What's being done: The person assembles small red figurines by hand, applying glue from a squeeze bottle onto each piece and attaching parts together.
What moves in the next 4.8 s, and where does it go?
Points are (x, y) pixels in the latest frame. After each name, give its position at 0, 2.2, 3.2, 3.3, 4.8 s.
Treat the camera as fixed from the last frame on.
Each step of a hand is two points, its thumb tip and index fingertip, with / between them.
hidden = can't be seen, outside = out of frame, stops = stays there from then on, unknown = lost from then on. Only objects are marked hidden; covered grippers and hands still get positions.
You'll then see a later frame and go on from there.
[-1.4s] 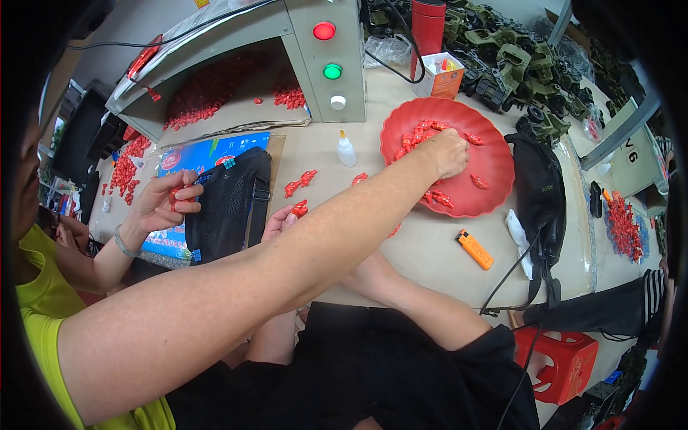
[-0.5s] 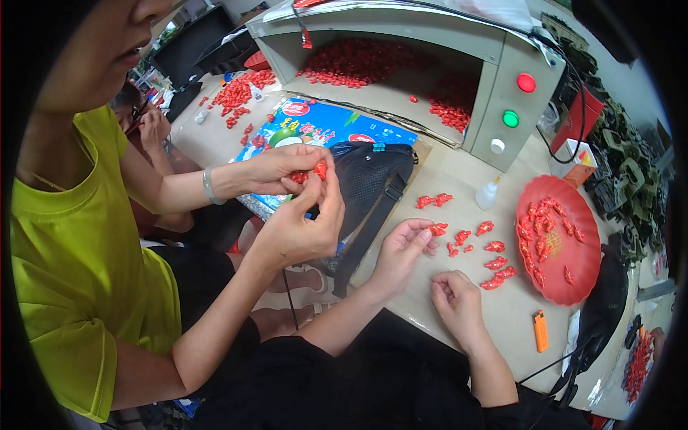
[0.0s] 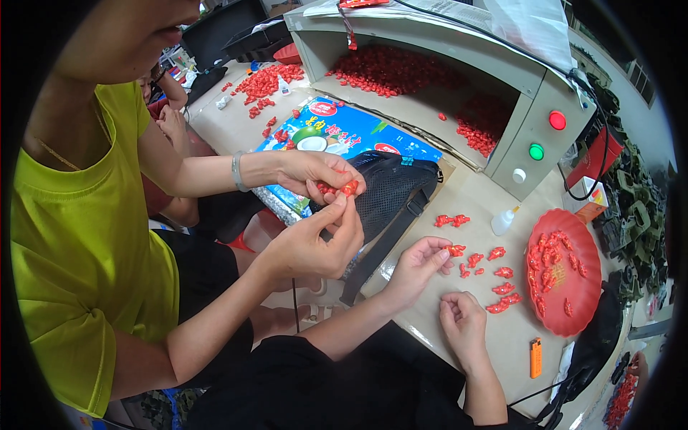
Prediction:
white glue squeeze bottle: (503, 221) (503, 221) (503, 221) (503, 221) (524, 316)
small red figurine: (456, 250) (458, 252) (462, 266) (468, 269) (467, 289)
left hand: (447, 255)/(452, 247) (451, 256)/(454, 247) (457, 268)/(459, 260) (459, 272)/(462, 264) (466, 291)/(471, 278)

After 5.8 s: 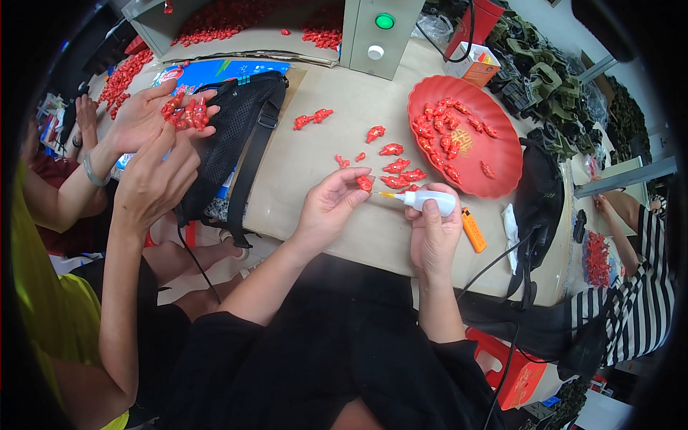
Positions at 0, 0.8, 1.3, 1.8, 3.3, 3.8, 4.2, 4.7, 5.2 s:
white glue squeeze bottle: (427, 201) (423, 204) (421, 205) (419, 206) (419, 207) (419, 206) (418, 208) stops
right hand: (431, 201)/(434, 187) (420, 208)/(430, 195) (418, 209)/(429, 194) (416, 210)/(426, 196) (414, 209)/(426, 197) (414, 209)/(426, 197) (408, 214)/(425, 200) (399, 216)/(425, 204) (401, 216)/(425, 204)

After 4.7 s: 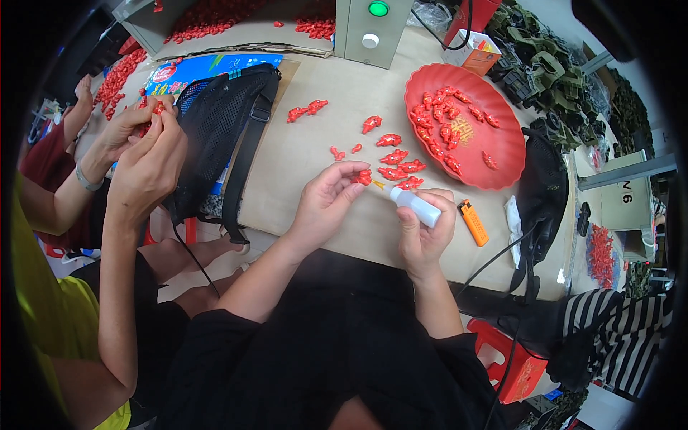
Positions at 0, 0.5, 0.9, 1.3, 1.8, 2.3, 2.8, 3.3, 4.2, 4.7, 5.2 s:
white glue squeeze bottle: (414, 204) (415, 205) (421, 201) (419, 199) (417, 200) (417, 200) (413, 175) (372, 183) (335, 263) stops
small red figurine: (363, 177) (364, 177) (365, 177) (367, 178) (367, 179) (363, 177) (359, 175) (341, 217) (323, 262) stops
orange lighter: (474, 224) (474, 224) (474, 224) (474, 224) (474, 224) (474, 224) (474, 224) (474, 224) (363, 278) hidden hidden
right hand: (397, 209)/(424, 196) (399, 210)/(423, 197) (412, 205)/(429, 193) (410, 202)/(426, 192) (411, 202)/(425, 193) (409, 202)/(423, 192) (429, 183)/(421, 167) (419, 202)/(418, 191) (359, 279)/(359, 268) (339, 229)/(346, 229) (343, 234)/(354, 232)

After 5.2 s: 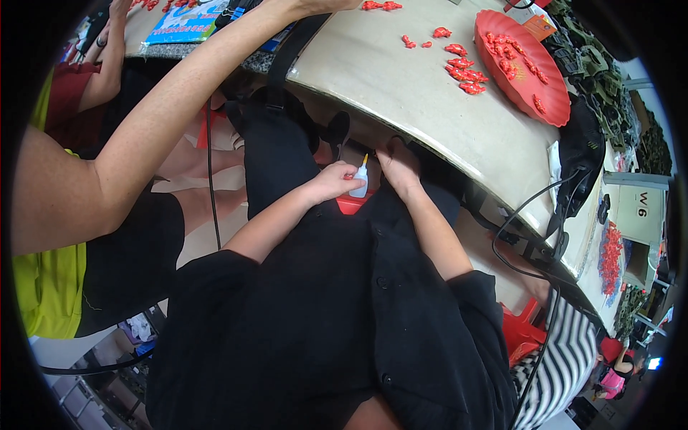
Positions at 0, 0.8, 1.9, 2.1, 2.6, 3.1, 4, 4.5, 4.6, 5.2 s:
white glue squeeze bottle: (359, 181) hidden (360, 183) (360, 183) (360, 183) (360, 184) (367, 185) (446, 190) (460, 200) (485, 222)
small red figurine: (348, 176) hidden (350, 178) (350, 178) (351, 178) (351, 179) (353, 179) (436, 172) (467, 170) (482, 181)
orange lighter: hidden (374, 154) (373, 154) (374, 154) (374, 154) (373, 154) (483, 181) (526, 155) (529, 161) (529, 161)
right hand: (379, 144)/(388, 149) (382, 146)/(390, 152) (381, 148)/(390, 154) (381, 148)/(391, 153) (381, 148)/(390, 153) (380, 149)/(390, 153) (468, 196)/(480, 179) (521, 163)/(533, 156) (508, 179)/(510, 168) (529, 230)/(499, 194)

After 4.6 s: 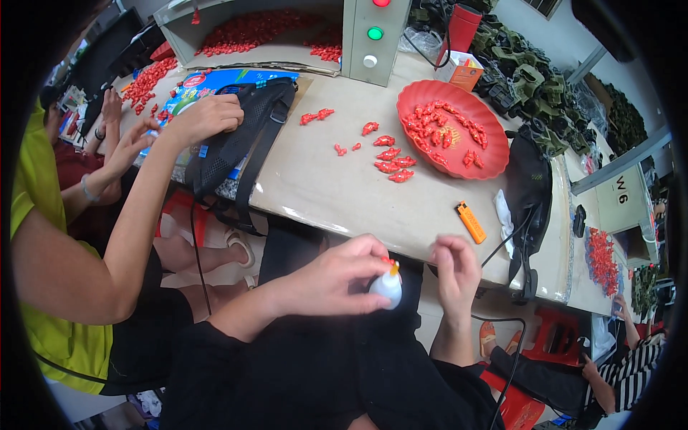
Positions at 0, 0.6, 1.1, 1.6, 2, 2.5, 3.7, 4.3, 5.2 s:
white glue squeeze bottle: (386, 288) (402, 304) (387, 235) (386, 252) (396, 221) (380, 227) (390, 220) (394, 226) (432, 203)
small red figurine: (388, 262) (396, 271) (376, 208) (366, 220) (356, 185) (339, 168) (341, 170) (338, 171) (333, 91)
left hand: (382, 307)/(395, 283) (393, 323)/(416, 295) (386, 253)/(392, 223) (375, 268)/(393, 223) (370, 230)/(378, 196) (343, 175)/(352, 159) (342, 182)/(342, 157) (339, 179)/(335, 152) (336, 97)/(335, 84)
right hand: (443, 251)/(445, 240) (449, 299)/(422, 274) (385, 258)/(393, 227) (387, 278)/(386, 237) (408, 232)/(393, 214) (411, 204)/(365, 215) (426, 195)/(377, 206) (428, 202)/(379, 216) (451, 192)/(424, 197)

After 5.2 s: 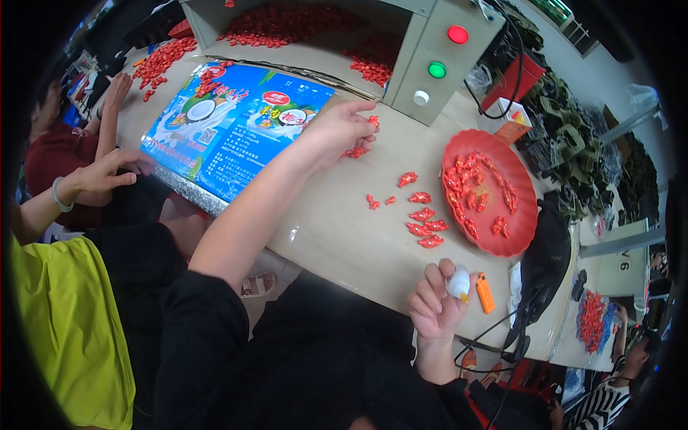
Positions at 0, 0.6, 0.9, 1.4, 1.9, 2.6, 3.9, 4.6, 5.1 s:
white glue squeeze bottle: (458, 283) (449, 270) (448, 269) (454, 269) (446, 263) (445, 266) (445, 260) (446, 260) (454, 265)
small red figurine: (373, 123) (387, 218) (401, 231) (408, 241) (405, 240) (404, 241) (401, 241) (400, 241) (400, 247)
left hand: (377, 134)/(375, 113) (390, 234)/(394, 207) (402, 245)/(407, 221) (402, 249)/(412, 226) (399, 250)/(413, 226) (398, 252)/(412, 229) (397, 255)/(409, 229) (398, 258)/(408, 232) (394, 258)/(406, 235)
right hand: (477, 274)/(452, 277) (468, 261)/(447, 262) (469, 263)/(451, 258) (473, 264)/(457, 256) (467, 258)/(452, 251) (465, 260)/(451, 255) (467, 256)/(454, 248) (469, 259)/(456, 249) (470, 268)/(463, 255)

